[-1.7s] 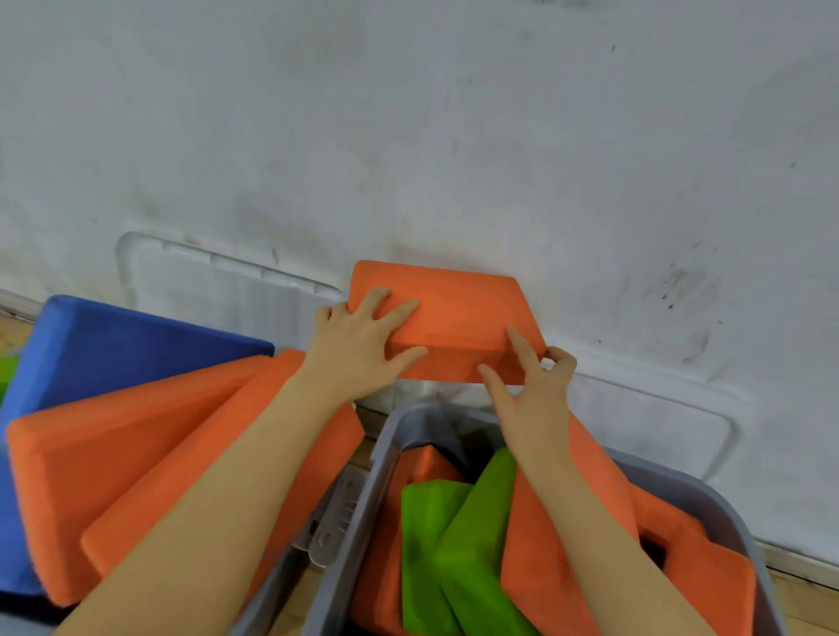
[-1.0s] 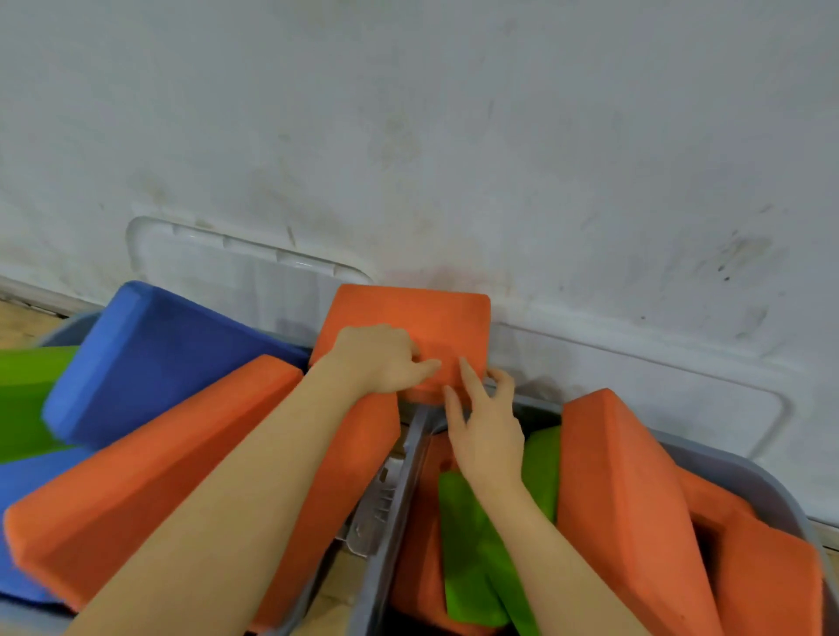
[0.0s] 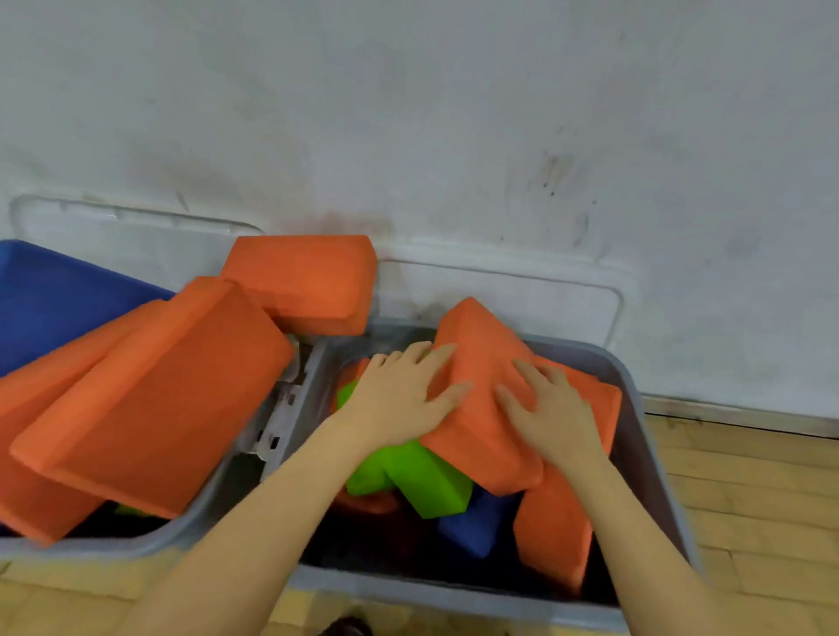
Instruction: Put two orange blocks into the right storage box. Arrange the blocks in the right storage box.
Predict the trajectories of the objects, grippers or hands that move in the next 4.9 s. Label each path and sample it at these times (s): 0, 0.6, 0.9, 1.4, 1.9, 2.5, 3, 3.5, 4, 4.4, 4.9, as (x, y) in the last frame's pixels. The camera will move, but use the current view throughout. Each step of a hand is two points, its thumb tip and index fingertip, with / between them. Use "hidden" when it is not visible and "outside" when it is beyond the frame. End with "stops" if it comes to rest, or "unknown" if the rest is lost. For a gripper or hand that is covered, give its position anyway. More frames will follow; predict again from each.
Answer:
orange foam block: (482, 393) (473, 339) (311, 224) (251, 191) (268, 200) (184, 242) stops
green foam block: (427, 479) (427, 479) (427, 479) (427, 479) (427, 479) (427, 479) (447, 420) (455, 394) (363, 209) (271, 163) (285, 212)
orange foam block: (561, 505) (561, 505) (561, 505) (561, 505) (561, 505) (561, 505) (586, 499) (614, 473) (536, 333) (386, 224) (385, 214)
left hand: (471, 386)/(454, 339) (450, 392)/(414, 305) (366, 307)/(294, 247) (338, 284)/(306, 254) (337, 299)/(319, 269) (370, 320)/(356, 288) (443, 412)/(411, 372) (473, 414)/(455, 380) (353, 311)/(319, 228) (249, 213)/(227, 154) (257, 249)/(234, 195)
right hand: (500, 387)/(512, 361) (477, 353)/(482, 313) (381, 269)/(404, 240) (353, 231)/(350, 211) (348, 258)/(386, 221) (411, 309)/(409, 292) (540, 452)/(601, 405) (560, 449)/(592, 384) (491, 315)/(542, 225) (361, 229)/(396, 145) (356, 253)/(383, 172)

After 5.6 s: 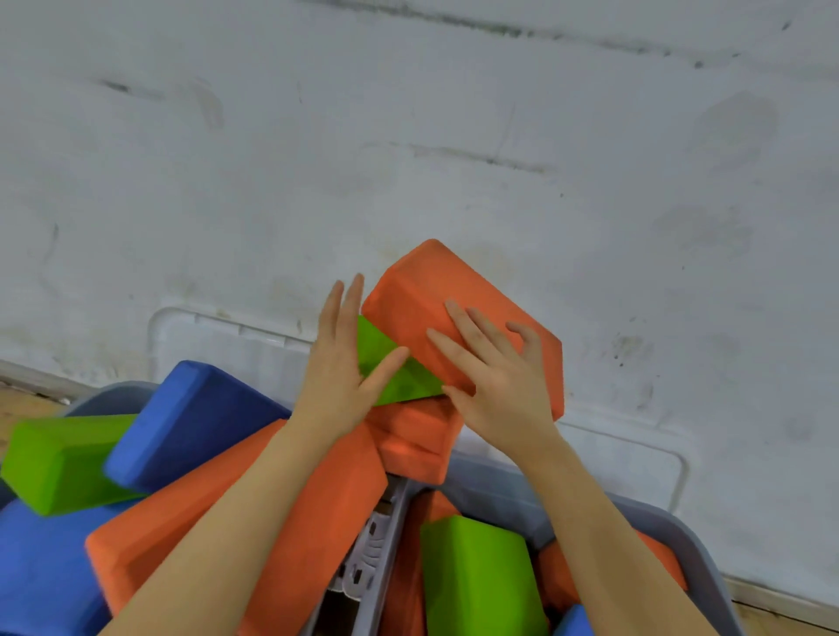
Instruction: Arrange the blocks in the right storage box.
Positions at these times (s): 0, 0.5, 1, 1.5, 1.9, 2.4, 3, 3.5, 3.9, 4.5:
green foam block: (393, 367) (413, 385) stops
orange foam block: (465, 328) (444, 341) (418, 322) (407, 315) stops
green foam block: (480, 577) (480, 577) (480, 577) (480, 577) (483, 588) (503, 555) (529, 559) (544, 539) (662, 537) outside
orange foam block: (408, 564) (408, 564) (408, 564) (408, 564) (408, 564) (408, 564) (464, 574) (474, 556) (581, 507) (679, 561)
left hand: (398, 343)/(356, 276) (392, 342)/(360, 292) (377, 338)/(347, 298) (446, 425)/(435, 390) (450, 603)/(421, 571) (484, 600)/(483, 547) (476, 610)/(455, 547) (492, 594)/(475, 548) (602, 614)/(583, 564) outside/(715, 635)
right hand: (452, 383)/(432, 327) (479, 375)/(510, 331) (456, 352)/(467, 311) (507, 432)/(519, 393) outside/(472, 568) (509, 615)/(512, 545) (521, 612)/(541, 556) (529, 584)/(547, 545) (667, 602)/(704, 561) outside

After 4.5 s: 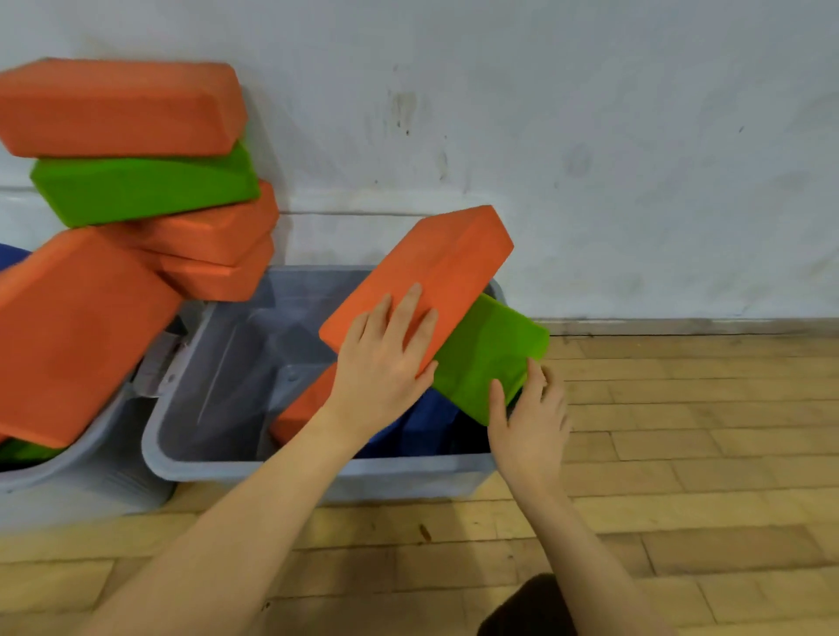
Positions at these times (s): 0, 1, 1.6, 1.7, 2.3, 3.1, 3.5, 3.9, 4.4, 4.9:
green foam block: (489, 354) (418, 304) stops
orange foam block: (422, 282) (471, 325) (464, 374) (463, 373) (504, 404) stops
orange foam block: (304, 407) (304, 407) (304, 407) (304, 407) (304, 407) (335, 421) (341, 421) (337, 428) (324, 436) (331, 435)
left hand: (422, 363)/(420, 317) (453, 386)/(433, 332) (445, 413)/(409, 355) (447, 404)/(421, 346) (287, 351)/(286, 332) (307, 384)/(299, 363) (311, 390)/(310, 374) (314, 397)/(307, 375) (316, 391)/(309, 371) (335, 390)/(327, 352)
right hand: (494, 380)/(530, 363) (496, 368)/(533, 322) (494, 413)/(532, 358) (489, 406)/(528, 350) (317, 345)/(318, 314) (327, 354)/(342, 334) (329, 364)/(347, 346) (336, 376)/(344, 350) (326, 379)/(317, 349) (333, 321)/(335, 290)

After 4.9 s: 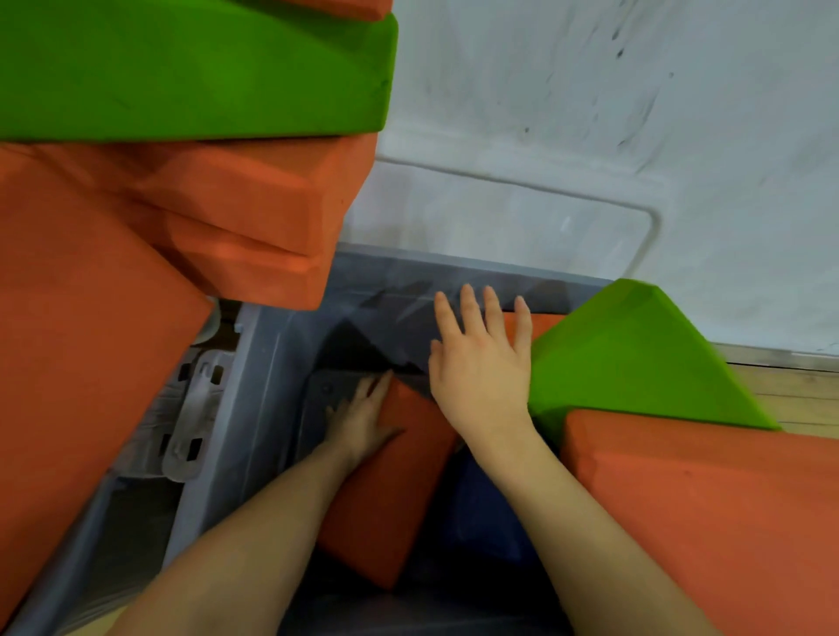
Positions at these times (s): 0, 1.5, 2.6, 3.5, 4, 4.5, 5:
orange foam block: (714, 518) (714, 518) (732, 531) (506, 463) (446, 485) (387, 548) (384, 520)
orange foam block: (389, 483) (382, 386) (462, 450) (297, 440) (326, 457) (277, 480) (246, 488)
left hand: (404, 426)/(389, 367) (402, 456)/(366, 372) (539, 599)/(452, 461) (352, 577)/(260, 405) (398, 566)/(333, 433) (335, 586)/(279, 520) (441, 458)/(400, 375)
right hand: (444, 350)/(450, 300) (442, 397)/(431, 356) (632, 558)/(592, 447) (556, 436)/(622, 341) (441, 534)/(452, 431) (404, 565)/(403, 478) (470, 444)/(451, 393)

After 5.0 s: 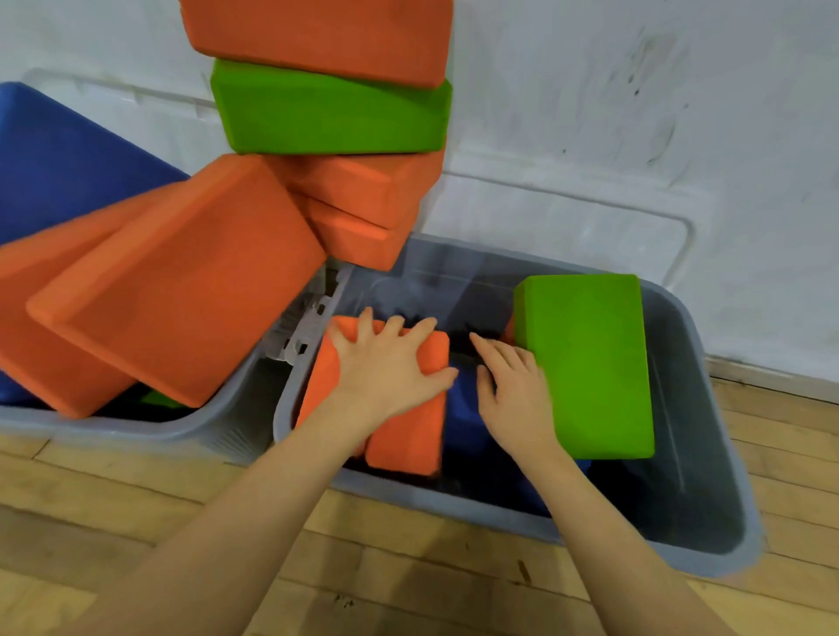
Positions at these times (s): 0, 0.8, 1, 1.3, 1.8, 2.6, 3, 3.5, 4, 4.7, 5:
green foam block: (586, 365) (570, 392) (582, 403) (592, 404) (617, 406) (632, 385) (658, 356) (676, 284) (683, 300) stops
orange foam block: (413, 404) (423, 425) (448, 359) (448, 359) (448, 359) (448, 359) (448, 359) (448, 359) (448, 359) (459, 390) (453, 379)
left hand: (456, 367)/(437, 313) (482, 347)/(464, 297) (529, 350)/(513, 312) (543, 357)/(536, 319) (630, 378)/(620, 331) (620, 299)/(616, 277) (637, 261)/(619, 243) (629, 240)/(597, 220) (646, 287)/(630, 248) (495, 321)/(460, 302) (461, 330)/(440, 284)
right hand: (481, 367)/(474, 335) (526, 404)/(534, 338) (532, 427)/(546, 357) (559, 407)/(581, 345) (589, 420)/(647, 347) (617, 379)/(709, 283) (664, 293)/(716, 252) (663, 280)/(673, 250) (674, 301)/(675, 291) (542, 339)/(538, 314) (498, 371)/(492, 346)

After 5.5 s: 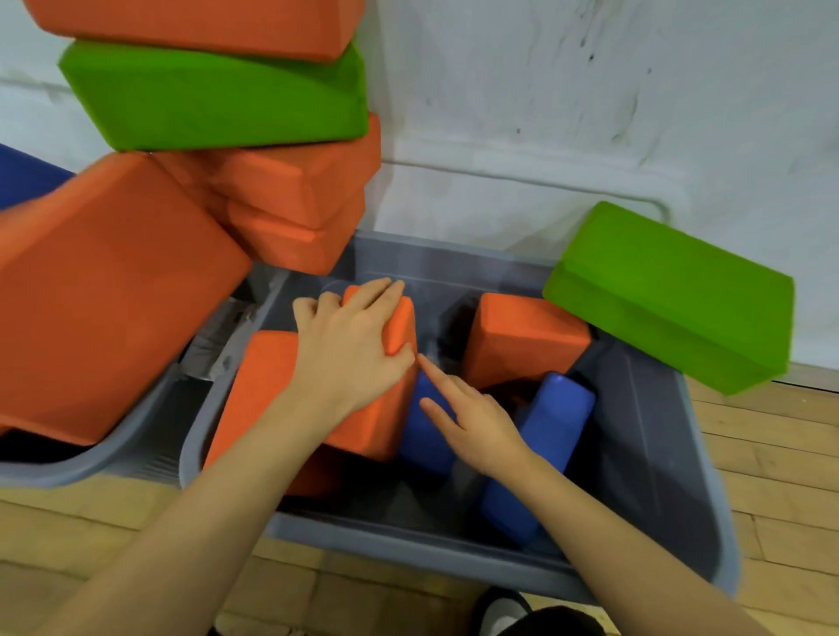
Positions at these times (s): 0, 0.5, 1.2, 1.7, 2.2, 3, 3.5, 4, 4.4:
orange foam block: (374, 374) (379, 336) (377, 328) (378, 333) (375, 329) (367, 329) (385, 317) (379, 345) (384, 380)
blue foam block: (429, 426) (429, 426) (412, 403) (413, 400) (411, 399) (414, 390) (421, 389) (445, 402) (449, 422)
left hand: (408, 345)/(393, 287) (407, 341)/(396, 270) (404, 331)/(393, 279) (402, 334)/(394, 285) (400, 332)/(391, 281) (392, 340)/(386, 273) (407, 328)/(406, 269) (414, 325)/(393, 263) (414, 365)/(398, 309)
right hand: (421, 402)/(420, 352) (428, 414)/(459, 382) (431, 418)/(472, 377) (405, 443)/(460, 381) (407, 449)/(456, 381) (422, 424)/(473, 365) (434, 391)/(464, 360) (445, 369)/(481, 327) (441, 399)/(471, 350)

